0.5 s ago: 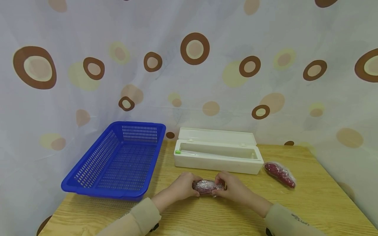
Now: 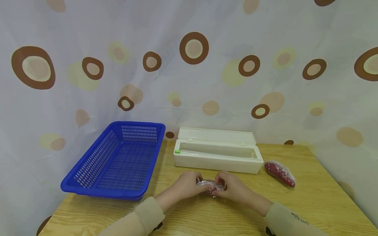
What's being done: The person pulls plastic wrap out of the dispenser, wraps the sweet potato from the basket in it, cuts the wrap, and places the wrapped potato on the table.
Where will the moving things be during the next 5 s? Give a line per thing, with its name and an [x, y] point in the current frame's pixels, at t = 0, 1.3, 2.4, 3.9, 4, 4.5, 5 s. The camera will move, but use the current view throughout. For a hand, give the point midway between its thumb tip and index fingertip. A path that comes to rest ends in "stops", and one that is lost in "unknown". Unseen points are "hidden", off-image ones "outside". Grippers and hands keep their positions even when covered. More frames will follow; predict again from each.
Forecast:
plastic-wrapped purple sweet potato: [210, 187] [209, 190] [208, 189] [213, 187] [214, 188] [219, 191] [244, 183]
left hand: [210, 181] [207, 188] [208, 187] [211, 183] [211, 184] [215, 187] [204, 182]
right hand: [217, 186] [216, 178] [215, 186] [217, 182] [218, 181] [221, 187] [244, 180]

